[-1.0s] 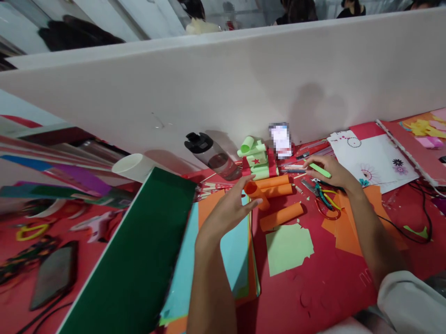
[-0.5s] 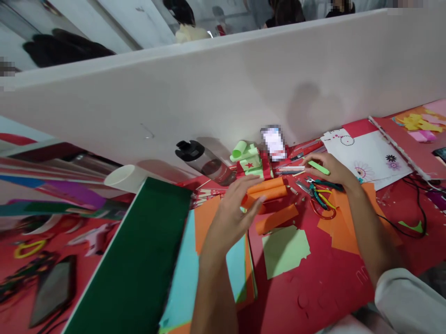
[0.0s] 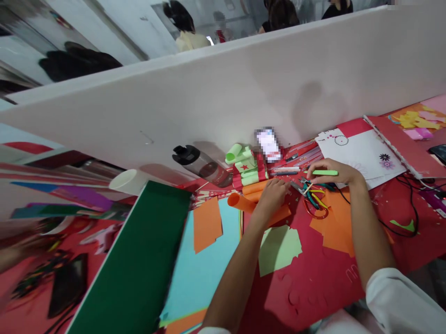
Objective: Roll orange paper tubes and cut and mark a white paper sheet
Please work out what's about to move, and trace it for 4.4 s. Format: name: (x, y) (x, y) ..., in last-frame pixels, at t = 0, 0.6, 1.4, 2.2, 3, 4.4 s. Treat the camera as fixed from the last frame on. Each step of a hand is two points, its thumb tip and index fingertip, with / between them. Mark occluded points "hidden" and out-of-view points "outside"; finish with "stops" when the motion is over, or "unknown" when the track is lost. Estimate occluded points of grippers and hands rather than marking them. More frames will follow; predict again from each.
thin light green paper tube: (325, 173) (322, 177) (309, 184) (297, 182) (288, 187) (283, 193)
small wooden stick: hidden (308, 196) (299, 205) (290, 203) (287, 203) (292, 195)
left hand: (284, 192)/(290, 191) (290, 189)/(290, 193) (286, 193)/(287, 193) (282, 190)/(283, 191) (284, 189)/(286, 190) (274, 200)/(277, 202)
right hand: (312, 184)/(309, 180) (312, 192)/(306, 189) (301, 201)/(297, 198) (292, 198)/(288, 194) (289, 197)/(289, 197) (294, 190)/(291, 185)

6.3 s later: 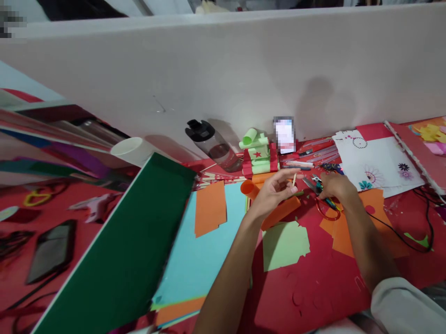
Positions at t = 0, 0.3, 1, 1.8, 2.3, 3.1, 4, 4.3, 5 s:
small wooden stick: (294, 179) (292, 177) (286, 172) (288, 173) (290, 176) (293, 179) (296, 185) (299, 183) (303, 178)
teal-handled cutting pliers: (322, 191) (318, 184) (321, 156) (292, 184) (284, 192) (272, 198) (280, 208) (304, 209) (327, 205)
left hand: (299, 187)/(300, 172) (298, 185)/(298, 170) (291, 177)/(289, 162) (295, 180)/(294, 164) (299, 182)/(298, 168) (301, 182)/(303, 170) (303, 188)/(309, 174) (305, 190)/(309, 174) (269, 255)/(275, 232)
right hand: (319, 199)/(320, 183) (319, 192)/(318, 181) (332, 146)/(320, 158) (313, 183)/(302, 175) (315, 185)/(304, 175) (314, 186)/(303, 177) (314, 191)/(304, 182) (317, 190)/(306, 180) (322, 189)/(310, 179)

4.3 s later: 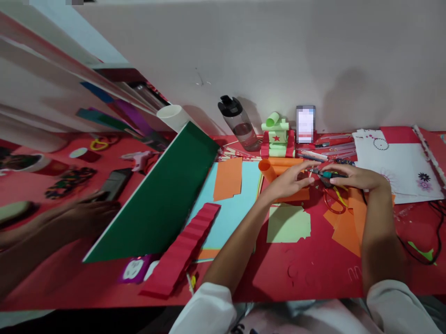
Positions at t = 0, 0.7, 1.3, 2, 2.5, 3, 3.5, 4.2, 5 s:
red corrugated paper strip: (184, 249) (184, 249) (197, 231) (207, 207) (219, 184) (212, 196) stops
left hand: (317, 179)/(323, 165) (274, 228)/(282, 210) (210, 224)/(209, 210) (217, 181)/(216, 170) (234, 196)/(235, 193) (313, 177)/(317, 167) (320, 171)/(327, 166) (319, 169)/(321, 158) (317, 170)/(321, 157)
right hand: (328, 181)/(318, 171) (332, 181)/(322, 171) (329, 182)/(320, 172) (331, 182)/(321, 172) (333, 182)/(321, 172) (334, 182)/(321, 170) (333, 180)/(321, 168) (328, 181)/(315, 157) (331, 177)/(317, 165)

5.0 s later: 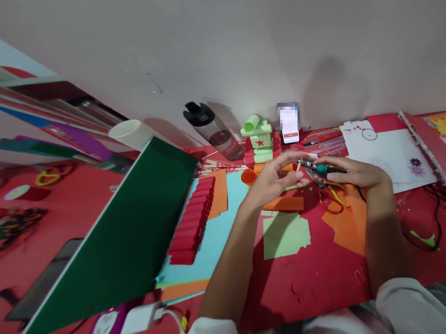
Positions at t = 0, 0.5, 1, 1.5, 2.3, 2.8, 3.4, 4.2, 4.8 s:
teal-handled cutting pliers: (321, 169) (320, 170) (320, 171) (320, 170) (319, 171) (319, 170) (317, 171) (308, 179) (314, 190)
left hand: (308, 174)/(310, 158) (310, 174)/(310, 157) (309, 173)/(311, 159) (308, 173)/(310, 158) (309, 172)/(309, 159) (309, 172)/(310, 159) (301, 184)/(309, 156) (294, 181)/(308, 169) (298, 193)/(314, 183)
right hand: (324, 178)/(308, 166) (323, 180)/(307, 167) (323, 181)/(307, 167) (323, 179)/(307, 166) (323, 180)/(306, 168) (320, 178)/(307, 169) (317, 180)/(305, 167) (306, 189)/(299, 172) (308, 195)/(305, 184)

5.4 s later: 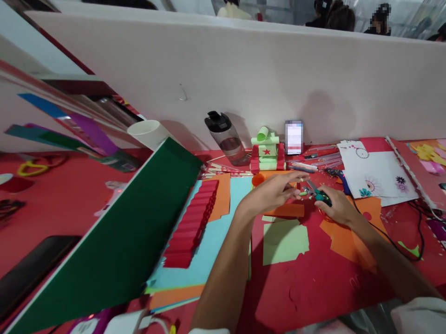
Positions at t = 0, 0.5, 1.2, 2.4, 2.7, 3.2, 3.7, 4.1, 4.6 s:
teal-handled cutting pliers: (320, 197) (321, 201) (318, 204) (322, 207) stops
left hand: (300, 192)/(313, 177) (310, 190)/(315, 167) (312, 193)/(319, 165) (310, 192)/(313, 164) (307, 191)/(311, 166) (267, 167)/(262, 164) (254, 170)/(256, 159) (256, 178)/(262, 169) (257, 178)/(265, 174)
right hand: (313, 201)/(314, 195) (318, 205)/(325, 197) (318, 209)/(321, 196) (302, 173)/(305, 160) (310, 174)/(306, 162) (321, 181)/(314, 178) stops

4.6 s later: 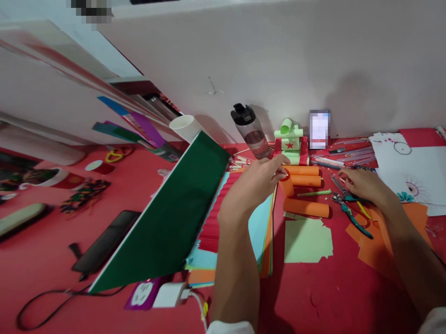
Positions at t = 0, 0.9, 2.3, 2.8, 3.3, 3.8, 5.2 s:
left hand: (281, 173)/(289, 169) (281, 174)/(289, 167) (314, 196)/(316, 204) (313, 199)/(314, 207) (313, 201)/(313, 207) (312, 201)/(314, 208) (323, 177)/(323, 178)
right hand: (347, 179)/(340, 176) (345, 180)/(340, 177) (338, 207)/(337, 193) (338, 176)/(337, 175) (334, 175)/(337, 177) (336, 178)/(341, 175) (331, 175)/(329, 170)

